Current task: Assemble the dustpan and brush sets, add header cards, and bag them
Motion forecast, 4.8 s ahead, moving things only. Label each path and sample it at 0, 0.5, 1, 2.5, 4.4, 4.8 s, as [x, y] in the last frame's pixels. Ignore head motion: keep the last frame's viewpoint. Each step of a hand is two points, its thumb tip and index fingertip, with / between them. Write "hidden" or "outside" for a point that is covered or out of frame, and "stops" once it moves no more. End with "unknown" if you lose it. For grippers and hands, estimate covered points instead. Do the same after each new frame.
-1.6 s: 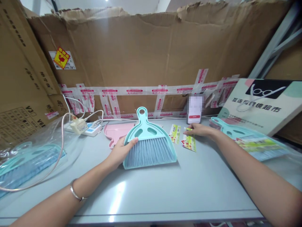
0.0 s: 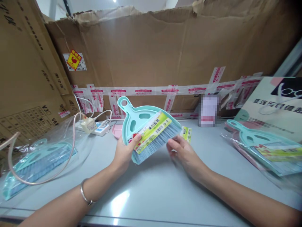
teal dustpan and brush set: [147, 129] [164, 137] [164, 138] [167, 159] [160, 136] [163, 134]
yellow-green header card: [151, 132] [168, 139] [168, 139] [166, 154] [161, 136] [163, 133]
clear plastic bag: hidden hidden hidden [147, 127] [160, 128] [163, 131]
left hand: [142, 135]/[138, 131] [113, 119]/[119, 123] unknown
right hand: [167, 139]/[171, 145] [169, 138]/[167, 132] [169, 137]/[168, 134] [168, 150]/[163, 146] [180, 138]/[178, 131] [177, 141]/[173, 132]

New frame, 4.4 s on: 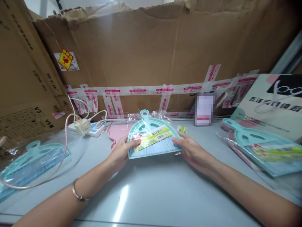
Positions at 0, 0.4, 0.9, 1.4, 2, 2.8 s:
teal dustpan and brush set: [152, 137] [155, 135] [158, 130] [157, 123] [154, 125] [154, 128]
yellow-green header card: [153, 137] [155, 135] [159, 129] [157, 129] [154, 130] [154, 136]
clear plastic bag: [152, 129] [155, 133] [158, 136] [159, 125] [155, 124] [154, 127]
left hand: [144, 141]/[142, 139] [146, 145]/[145, 135] [142, 162]/[141, 123] [138, 141]/[139, 139] [137, 137]/[137, 138] [142, 138]/[126, 120]
right hand: [172, 139]/[171, 132] [168, 143]/[166, 133] [172, 136]/[171, 136] [172, 152]/[177, 120] [170, 146]/[166, 141] [165, 140]/[180, 119]

